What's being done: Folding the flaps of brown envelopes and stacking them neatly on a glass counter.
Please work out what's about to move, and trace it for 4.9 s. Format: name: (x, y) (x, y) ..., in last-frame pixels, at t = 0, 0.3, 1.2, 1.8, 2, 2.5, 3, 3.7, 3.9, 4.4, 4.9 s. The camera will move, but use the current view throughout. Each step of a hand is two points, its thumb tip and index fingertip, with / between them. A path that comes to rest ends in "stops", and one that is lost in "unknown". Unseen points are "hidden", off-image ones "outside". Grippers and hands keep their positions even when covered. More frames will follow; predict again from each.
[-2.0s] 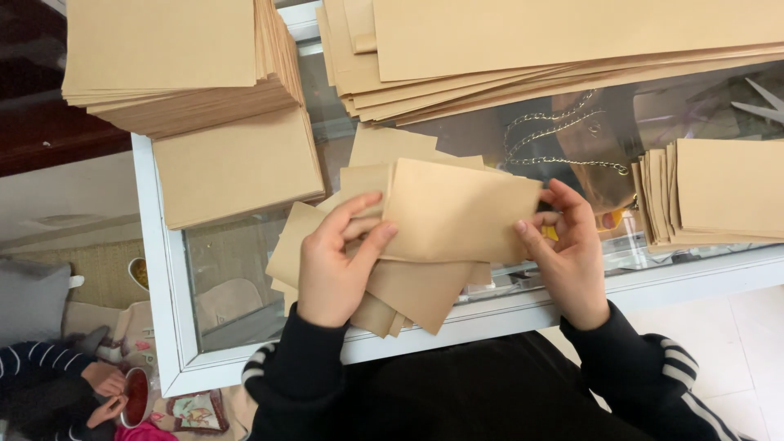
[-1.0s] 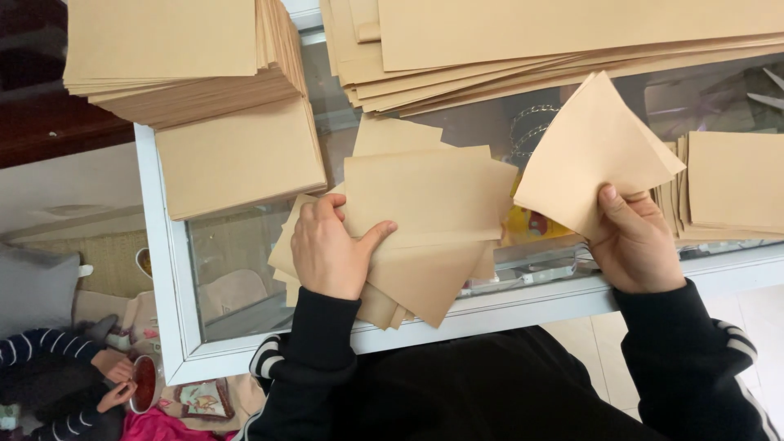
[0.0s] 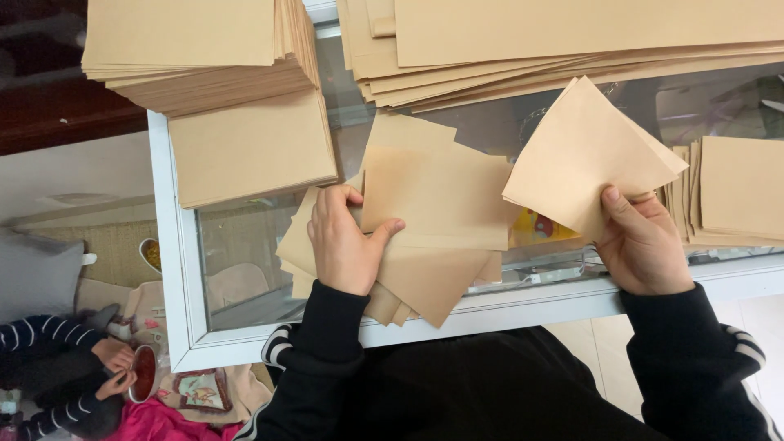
bunch of brown envelopes: (588, 157) (587, 156) (548, 182) (458, 205) (495, 224) (516, 219) outside (745, 193) stops
bunch of brown envelopes: hidden hidden hidden hidden hidden hidden (443, 241) (443, 241) (443, 241) (475, 232) (445, 279)
left hand: (400, 224)/(357, 205) (401, 222)/(363, 184) (401, 233)/(357, 165) (378, 219)/(381, 202) (394, 235)/(394, 225) (416, 235)/(418, 218) (446, 285)/(390, 222) (434, 279)/(394, 238) (401, 250)/(353, 219) (373, 253)/(346, 241) (401, 269)/(420, 259)
right hand: (612, 192)/(603, 163) (611, 190)/(604, 164) (588, 204)/(590, 183) (499, 224)/(529, 192) (531, 230)/(599, 163) (591, 214)/(589, 198) outside (561, 210)/(580, 163) (469, 241)/(496, 176) (543, 198)/(539, 195) (508, 232)/(505, 222)

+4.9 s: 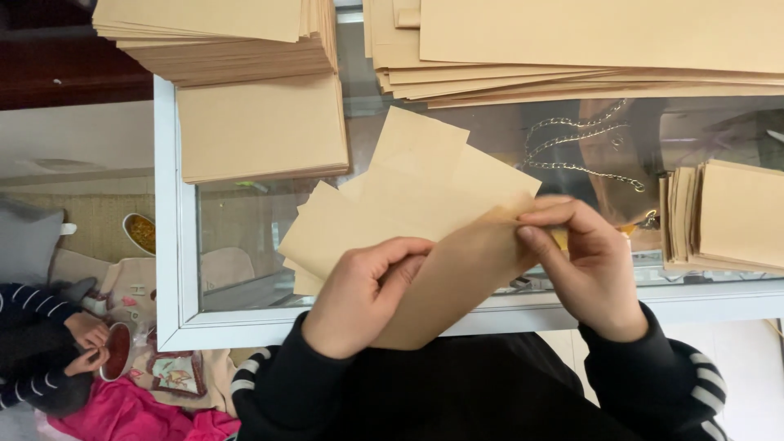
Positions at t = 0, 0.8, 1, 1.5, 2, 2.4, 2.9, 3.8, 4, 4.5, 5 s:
bunch of brown envelopes: (453, 276) (620, 155) (601, 170) (466, 238) (484, 244) (497, 250) (598, 217) (767, 217) stops
brown envelope: (355, 239) (386, 263) (383, 249) hidden hidden hidden hidden hidden hidden hidden hidden
left hand: (418, 259)/(437, 252) (337, 248)/(311, 237) (323, 237)/(308, 239) (390, 235)/(403, 212) (430, 246)/(423, 241) (415, 264)/(411, 272) (415, 241)/(410, 228) (416, 245)/(371, 211) (416, 245)/(370, 210) (376, 213)/(358, 186) (368, 203)/(362, 197)
right hand: (526, 231)/(525, 222) (607, 204)/(611, 191) (610, 209)/(610, 200) (543, 225)/(540, 206) (555, 243)/(591, 185) (566, 245)/(583, 229) (669, 222)/(685, 211) (764, 198)/outside (539, 214)/(550, 174) (479, 257)/(488, 203) (474, 257)/(491, 200)

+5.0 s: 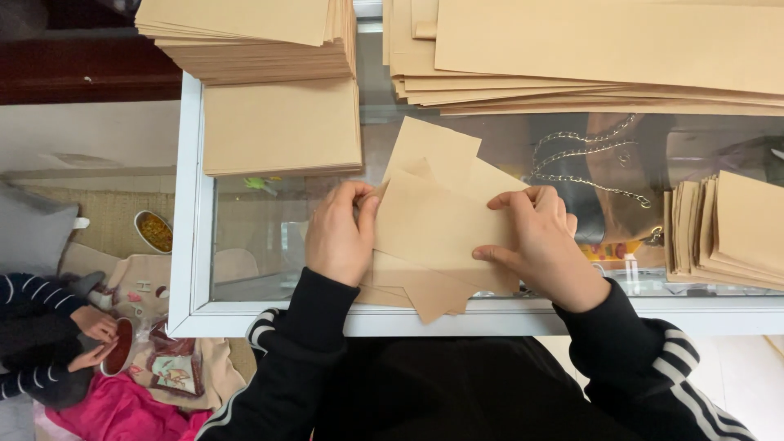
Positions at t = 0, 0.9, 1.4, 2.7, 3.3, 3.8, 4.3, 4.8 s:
bunch of brown envelopes: (443, 227) (471, 233) (479, 258) (561, 198) (562, 202) (521, 202) (529, 243) (488, 247)
left hand: (376, 201)/(370, 195) (388, 219)/(394, 212) (391, 225)/(408, 224) (415, 260)/(390, 218) (406, 217)/(389, 205) (466, 249)/(454, 212) (471, 254)/(470, 234) (446, 240)/(451, 235)
right hand: (476, 257)/(494, 204) (499, 220)/(507, 221) (500, 271)/(501, 257) (572, 216)/(559, 202) (570, 221)/(560, 213) (521, 240)/(536, 214) (510, 262)/(541, 216) (514, 264)/(517, 256)

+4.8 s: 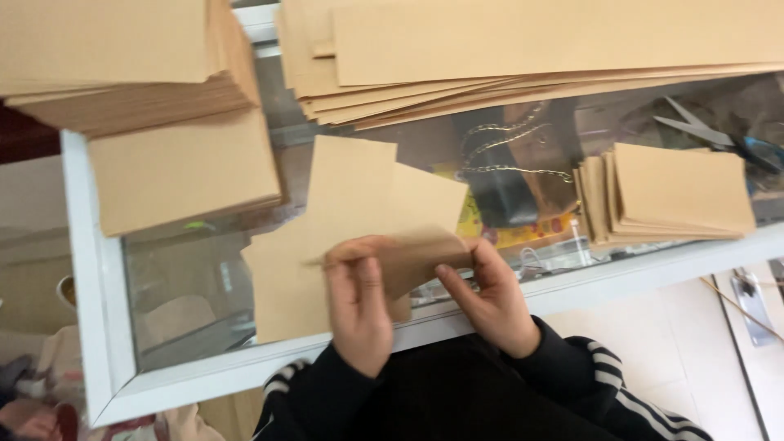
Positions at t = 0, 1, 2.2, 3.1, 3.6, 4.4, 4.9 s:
bunch of brown envelopes: (410, 260) (696, 188) (633, 193) stops
bunch of brown envelopes: (350, 196) (350, 196) (338, 188) (382, 287) (403, 301) (373, 328) (366, 287)
left hand: (366, 262)/(372, 255) (385, 244)/(319, 201) (333, 246)/(294, 206) (289, 280)/(298, 261) (300, 290)/(313, 286) (328, 297)/(297, 255) (340, 303)/(340, 271)
right hand: (444, 268)/(447, 259) (748, 174)/(754, 162) (428, 231)/(445, 170) (439, 297)/(422, 192) (450, 293)/(457, 282) (413, 295)/(410, 286) (404, 283)/(423, 273)

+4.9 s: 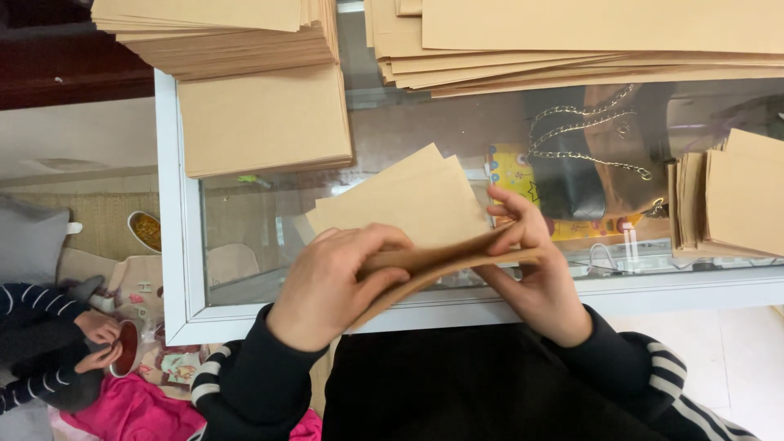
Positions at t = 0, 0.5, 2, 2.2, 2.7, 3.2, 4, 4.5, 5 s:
bunch of brown envelopes: (441, 261) (473, 263) (763, 207) stops
bunch of brown envelopes: (404, 208) (404, 208) (415, 236) (421, 245) (435, 258) (480, 292) (444, 267) (488, 263) (537, 269)
left hand: (407, 272)/(412, 240) (417, 293)/(407, 259) (362, 255)/(340, 230) (353, 255)/(350, 262) (372, 262)/(360, 261) (356, 244)/(317, 203) (370, 265)/(348, 232) (352, 290)/(328, 197) (440, 264)/(433, 250)
right hand: (472, 263)/(494, 255) (512, 274)/(554, 223) unknown

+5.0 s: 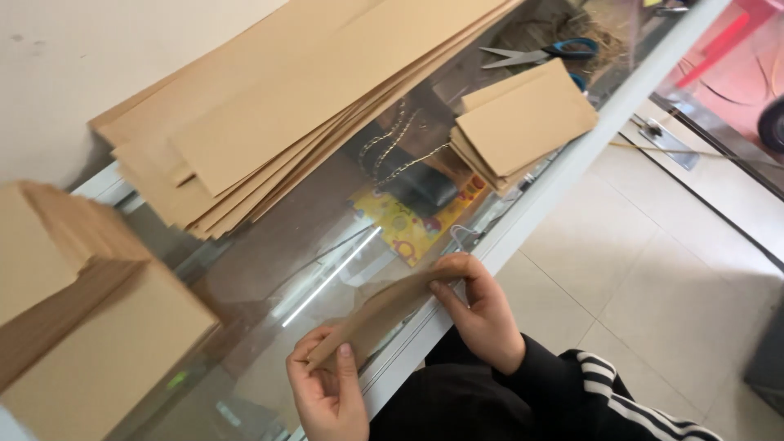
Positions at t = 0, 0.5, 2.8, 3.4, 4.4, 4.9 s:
bunch of brown envelopes: (380, 316) (536, 122) hidden hidden hidden hidden
stack of brown envelopes: (523, 125) (523, 125) (512, 113) (521, 125) (514, 131) (486, 147)
left hand: (343, 349)/(331, 341) (494, 144)/(473, 133) (488, 160)/(438, 141) (497, 164)/(445, 140) (496, 168)/(443, 138) (452, 180)/(398, 147)
right hand: (438, 281)/(440, 267) (572, 114)/(594, 68) (544, 96)/(544, 81) (534, 100)/(560, 83) (514, 99)/(550, 84) (506, 129)/(503, 123)

